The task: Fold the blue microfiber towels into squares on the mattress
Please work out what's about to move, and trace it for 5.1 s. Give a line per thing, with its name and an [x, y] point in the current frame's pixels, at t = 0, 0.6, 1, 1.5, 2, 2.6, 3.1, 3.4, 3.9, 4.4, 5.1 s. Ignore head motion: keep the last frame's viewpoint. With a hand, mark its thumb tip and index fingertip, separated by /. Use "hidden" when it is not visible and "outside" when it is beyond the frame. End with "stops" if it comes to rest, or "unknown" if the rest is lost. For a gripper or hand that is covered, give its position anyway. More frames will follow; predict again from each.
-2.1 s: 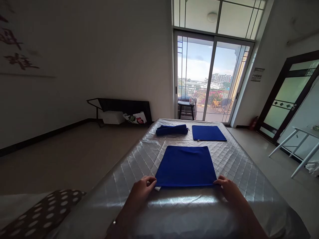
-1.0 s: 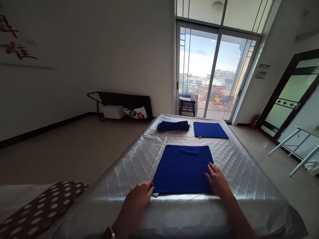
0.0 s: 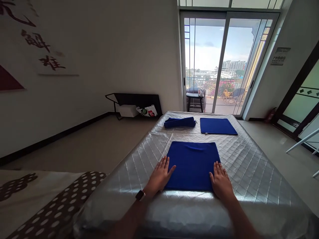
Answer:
left hand: [175, 166]/[169, 157] [169, 169]/[168, 159] [174, 164]/[171, 155] [207, 151]/[205, 146] [179, 147]/[175, 141] [179, 148]/[177, 142] [191, 147]/[189, 142] [210, 149]/[209, 143] [179, 145]/[177, 141] [180, 145]/[177, 141] [208, 150]/[207, 145]
right hand: [209, 172]/[212, 163] [208, 149]/[211, 144] [208, 149]/[211, 144] [209, 151]/[211, 145] [210, 149]/[212, 143] [208, 147]/[211, 142] [209, 147]/[212, 142] [210, 148]/[212, 142] [210, 147]/[212, 142] [207, 148]/[210, 143] [208, 148]/[210, 143]

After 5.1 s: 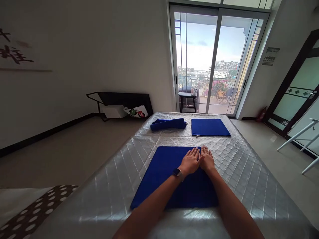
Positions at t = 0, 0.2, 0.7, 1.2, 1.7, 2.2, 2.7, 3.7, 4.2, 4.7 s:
left hand: [199, 155]/[198, 148] [191, 155]/[189, 148] [167, 154]/[163, 147] [169, 153]/[164, 147] [171, 153]/[163, 145] [193, 164]/[192, 155] [166, 164]/[161, 155] [203, 176]/[203, 165] [160, 180]/[158, 167] [159, 184]/[156, 169]
right hand: [199, 153]/[201, 146] [198, 152]/[202, 146] [199, 152]/[202, 146] [199, 157]/[203, 150] [198, 159]/[202, 151] [198, 159]/[203, 151] [199, 161]/[204, 153] [201, 179]/[203, 166] [200, 178]/[204, 166] [202, 184]/[206, 172]

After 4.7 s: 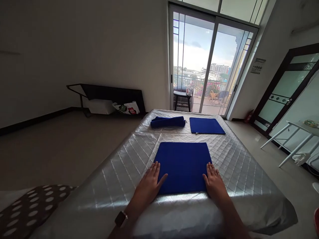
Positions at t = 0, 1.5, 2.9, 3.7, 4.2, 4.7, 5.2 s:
left hand: [165, 175]/[160, 163] [161, 179]/[159, 164] [201, 163]/[198, 155] [169, 155]/[164, 148] [167, 154]/[161, 148] [200, 154]/[199, 147] [171, 147]/[167, 142]
right hand: [203, 174]/[206, 164] [202, 174]/[205, 164] [202, 167]/[204, 158] [201, 160]/[203, 152] [199, 148]/[202, 142] stops

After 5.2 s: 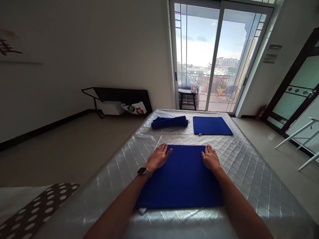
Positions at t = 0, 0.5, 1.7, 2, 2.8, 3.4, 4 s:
left hand: [172, 150]/[168, 144] [168, 150]/[164, 144] [191, 154]/[189, 147] [169, 153]/[163, 146] [170, 152]/[165, 145] [201, 163]/[198, 154] [169, 170]/[166, 159]
right hand: [202, 151]/[205, 145] [201, 152]/[204, 145] [201, 152]/[205, 145] [202, 152]/[205, 145] [202, 163]/[206, 154] stops

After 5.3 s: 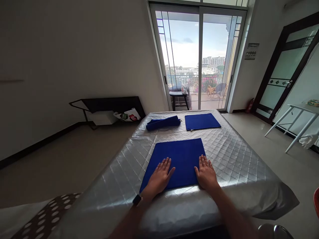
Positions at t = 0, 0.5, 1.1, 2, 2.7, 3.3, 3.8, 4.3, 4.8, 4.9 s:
flat blue microfiber towel: [177, 163] [177, 163] [177, 163] [175, 164] [171, 159] [166, 162] [165, 136] [199, 103] [199, 112] [199, 114]
left hand: [173, 169]/[170, 160] [161, 175]/[157, 163] [157, 175]/[158, 165] [152, 192]/[153, 190] [139, 179]/[147, 175] [129, 189]/[140, 186] [129, 145]/[142, 145] [176, 94]/[180, 97] [187, 125]/[190, 124] [187, 128]/[190, 128]
right hand: [195, 166]/[199, 156] [196, 165]/[200, 156] [197, 171]/[199, 160] [203, 177]/[201, 179] [206, 167]/[203, 167] [218, 168]/[208, 169] [238, 133]/[225, 134] [224, 93]/[219, 95] [217, 122]/[214, 122] [217, 127]/[214, 126]

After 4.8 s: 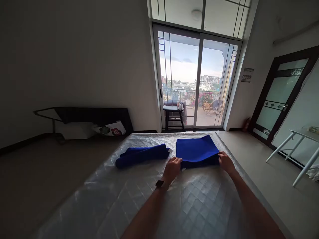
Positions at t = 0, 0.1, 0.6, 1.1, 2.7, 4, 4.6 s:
flat blue microfiber towel: [197, 150] [197, 151] [198, 152] [195, 152] [183, 151] stops
rolled blue microfiber towel: [143, 155] [143, 155] [143, 155] [143, 155] [147, 142] [166, 148] [177, 171]
left hand: [179, 160]/[183, 159] [178, 164]/[183, 163] [179, 168]/[181, 168] [182, 168]/[183, 168] [147, 151]/[143, 145] [176, 155]/[179, 152] [178, 167]/[181, 152]
right hand: [220, 156]/[215, 155] [219, 162]/[214, 160] [220, 163]/[217, 163] [218, 163]/[216, 164] [222, 160]/[220, 159] [182, 152]/[184, 149] [177, 168]/[181, 152]

